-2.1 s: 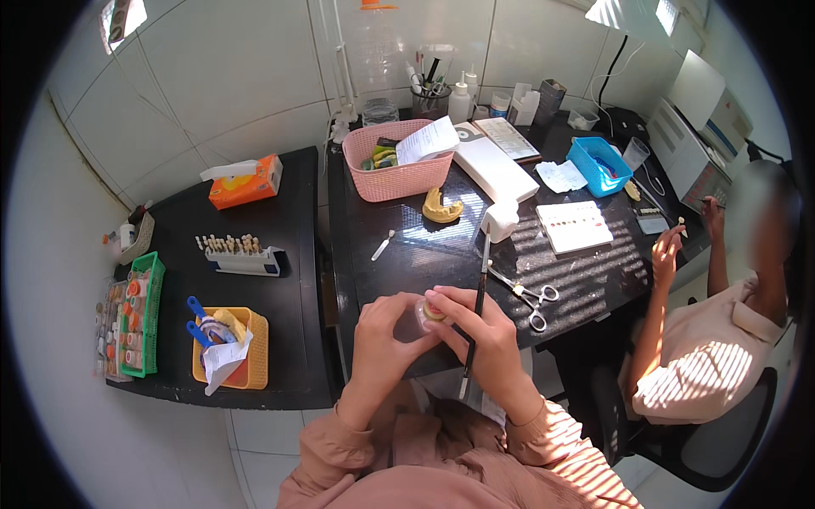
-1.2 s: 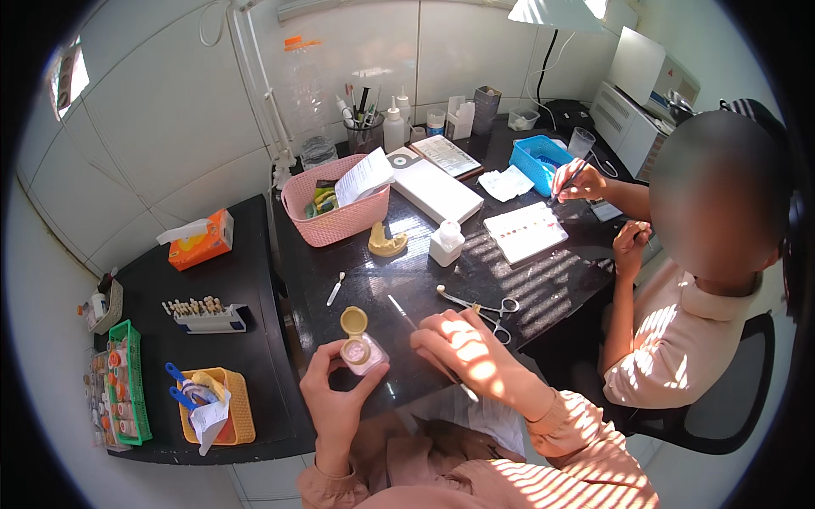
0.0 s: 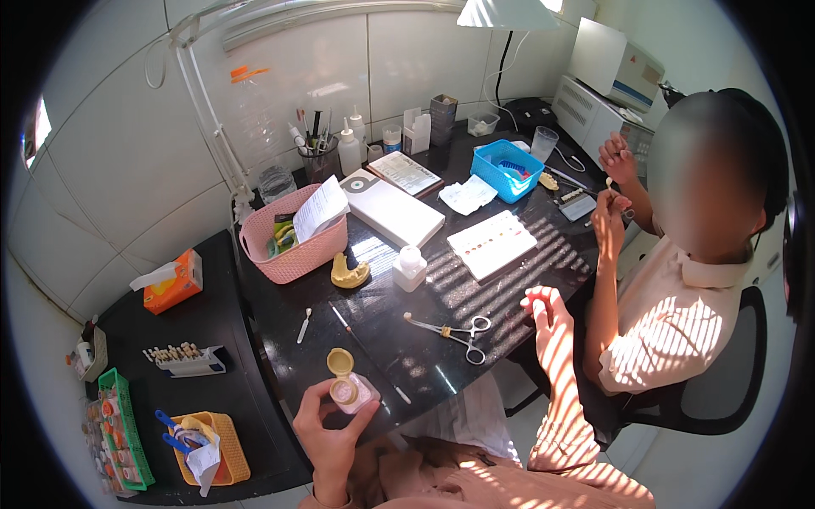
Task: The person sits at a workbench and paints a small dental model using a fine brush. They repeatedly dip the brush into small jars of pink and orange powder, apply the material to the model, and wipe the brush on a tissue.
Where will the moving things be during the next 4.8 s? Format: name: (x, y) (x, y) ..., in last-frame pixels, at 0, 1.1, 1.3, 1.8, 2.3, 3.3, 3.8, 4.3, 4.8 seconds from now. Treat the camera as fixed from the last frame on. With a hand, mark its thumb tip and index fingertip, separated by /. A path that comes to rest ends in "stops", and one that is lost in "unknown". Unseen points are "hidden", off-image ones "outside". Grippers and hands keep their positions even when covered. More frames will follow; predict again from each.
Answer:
lavender spatula: hidden hidden hidden hidden hidden (458, 369) (429, 397) (416, 383) (413, 372)
right hand: (539, 301)/(531, 296) (565, 171)/(564, 173) (570, 178)/(569, 174) (568, 184)/(567, 176) (571, 173)/(567, 169) (467, 393)/(442, 365) (429, 400)/(428, 390) (408, 378)/(409, 377) (411, 358)/(410, 368)

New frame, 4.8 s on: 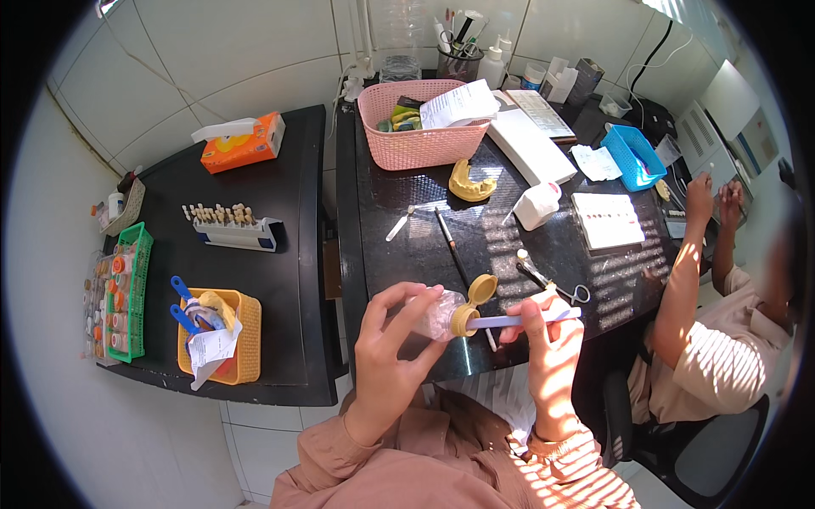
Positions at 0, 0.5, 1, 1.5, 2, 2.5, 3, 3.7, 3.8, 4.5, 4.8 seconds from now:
lavender spatula: (517, 319) (529, 322) (534, 328) (535, 328) (532, 321) (521, 342) (524, 320) (518, 313) (521, 314) (520, 315) (523, 322)
right hand: (524, 302)/(512, 314) (542, 303)/(533, 314) (547, 313)/(542, 323) (544, 314)/(543, 326) (552, 307)/(544, 318) (515, 334)/(514, 336) (525, 302)/(518, 311) (518, 298)/(512, 308) (524, 295)/(519, 307) (520, 299)/(514, 309) (519, 314)/(514, 319)

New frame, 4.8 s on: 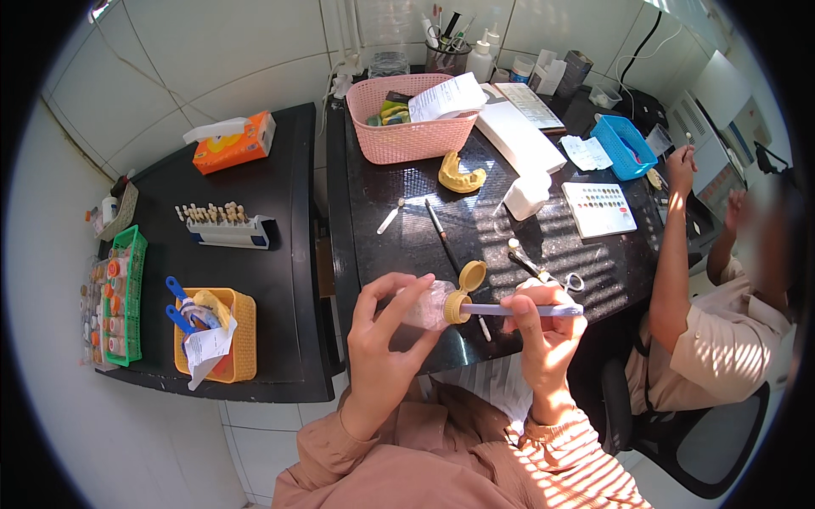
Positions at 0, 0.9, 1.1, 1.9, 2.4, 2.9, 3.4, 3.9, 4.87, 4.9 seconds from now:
square powder jar with gold flip lid: (436, 305) (436, 307) (436, 307) (429, 304) (402, 296) (404, 296) (405, 297) (407, 297) (400, 304) (398, 304)
lavender spatula: (516, 309) (510, 299) (510, 297) (539, 293) (511, 338) (485, 366) (494, 354) (497, 352) (527, 342) (526, 344)
left hand: (440, 327)/(429, 281) (439, 327)/(431, 280) (441, 328)/(430, 282) (438, 322)/(419, 280) (426, 312)/(389, 277) unknown
right hand: (511, 301)/(506, 306) (510, 279)/(507, 292) (510, 275)/(509, 289) (569, 275)/(561, 284) (519, 327)/(515, 338) (481, 378)/(486, 375) (499, 366)/(495, 358) (499, 363)/(497, 355) (543, 357)/(532, 351) (541, 362)/(529, 352)

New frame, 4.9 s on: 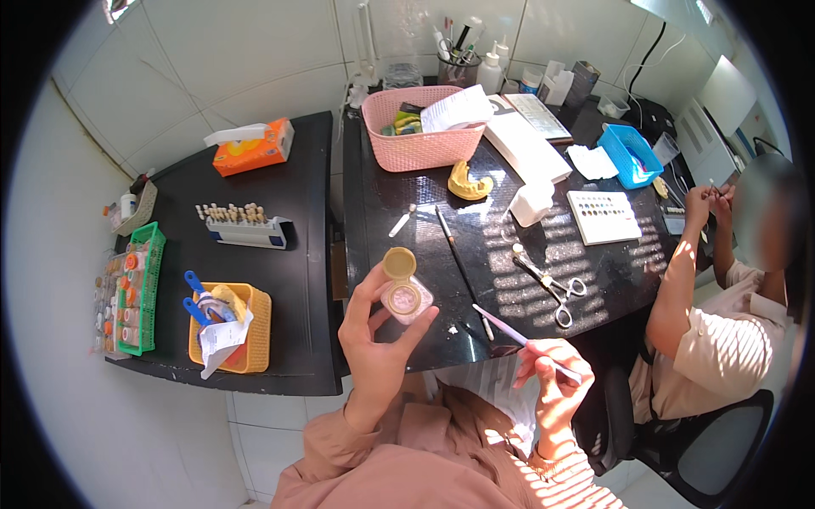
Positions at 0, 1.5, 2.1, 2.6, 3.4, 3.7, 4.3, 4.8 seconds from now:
square powder jar with gold flip lid: (405, 300) (161, 396) (94, 308) (114, 292) (117, 300) stops
lavender spatula: (526, 342) (479, 354) (502, 315) (473, 311) (479, 310) (489, 312) (485, 326) (447, 341)
pink powder jar with red and white lid: hidden (132, 319) (132, 319) (132, 319) (132, 319) (135, 318) (116, 319) (375, 362)
left hand: (434, 313)/(386, 265) (154, 386)/(142, 381) (95, 296)/(91, 296) (114, 281)/(109, 286) (137, 323)/(127, 313) (141, 323)/(129, 316) (105, 322)/(99, 297) (350, 361)/(372, 320)
right hand: (539, 359)/(529, 351) (492, 366)/(484, 355) (515, 328)/(507, 317) (487, 325)/(482, 312) (491, 326)/(487, 309) (503, 329)/(497, 311) (506, 348)/(496, 331) (430, 381)/(428, 371)

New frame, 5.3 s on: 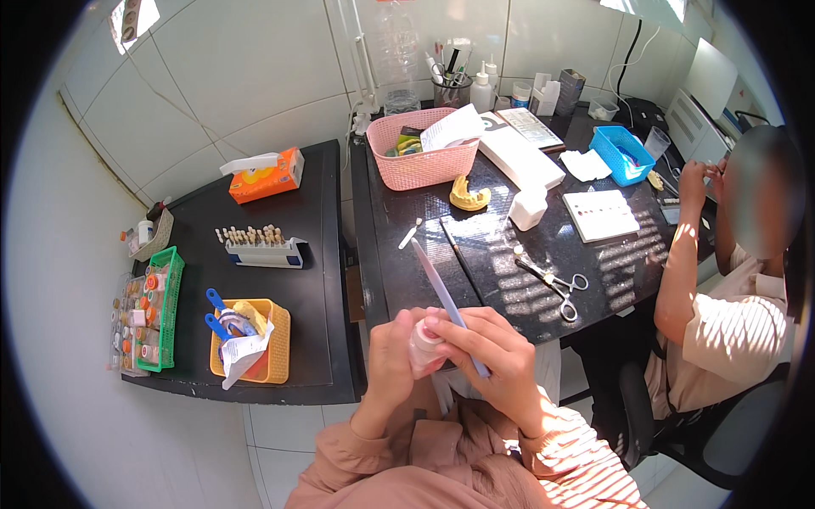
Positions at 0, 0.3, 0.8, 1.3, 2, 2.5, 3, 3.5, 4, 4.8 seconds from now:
lavender spatula: (450, 307) (425, 302) (447, 288) (549, 359) (517, 366) (517, 360) (524, 369) (536, 344) (515, 352) (511, 358)
pink powder jar with red and white lid: (427, 346) (426, 352) (432, 362) (440, 366) (445, 367) (448, 367) (444, 364) (416, 353) stops
left hand: (396, 306)/(441, 324) (402, 310)/(441, 336) (409, 327)/(445, 349) (420, 334)/(446, 348) (429, 332)/(455, 346) (429, 333)/(458, 344) (422, 328)/(452, 343) (378, 329)/(421, 332) stops
right hand: (437, 352)/(435, 318) (433, 349)/(425, 319) (443, 311)/(435, 300) (582, 357)/(576, 361) (522, 357)/(518, 363) (530, 338)/(522, 361) (549, 352)/(539, 369) (573, 324)/(561, 336) (523, 352)/(524, 360) (504, 379)/(512, 361)

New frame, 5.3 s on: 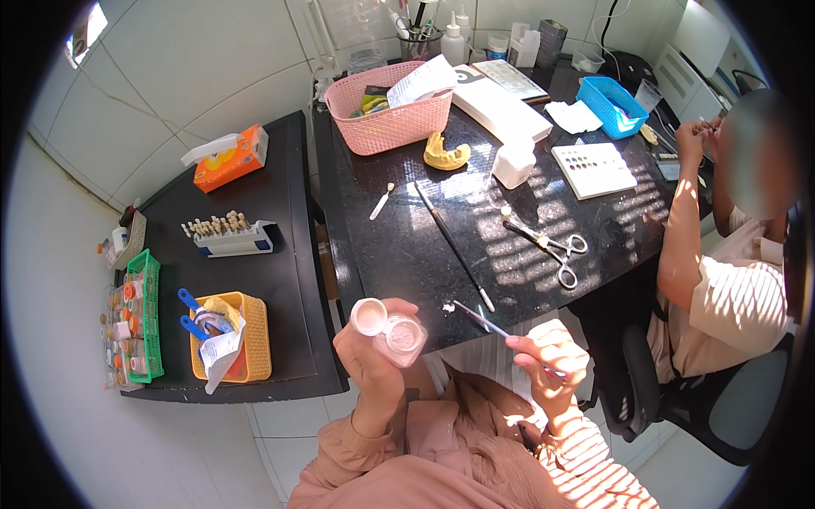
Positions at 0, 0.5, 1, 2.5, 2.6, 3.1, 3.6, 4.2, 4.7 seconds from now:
lavender spatula: (508, 337) (514, 330) (510, 319) (477, 301) (476, 302) (481, 303) (495, 311) (498, 304) (511, 289)
pink powder jar with red and white lid: (400, 340) (384, 348) (253, 414) (122, 335) (126, 339) (139, 346) stops
pink powder jar with red and white lid: (136, 364) (136, 364) (136, 364) (136, 364) (136, 364) (136, 364) (125, 368) (111, 376) (127, 370)
left hand: (347, 319)/(404, 309) (384, 365)/(326, 290) (267, 397)/(210, 378) (124, 326)/(120, 324) (133, 331)/(125, 329) (141, 345)/(129, 346) (130, 364)/(124, 364) (105, 377)/(101, 373) (133, 360)/(129, 361)
right hand: (507, 357)/(514, 349) (529, 345)/(547, 349) (531, 330)/(521, 319) (499, 303)/(490, 303) (497, 303)/(488, 303) (507, 305)/(494, 305) (517, 315)/(505, 311) (522, 309)/(511, 305) (541, 291)/(525, 291)

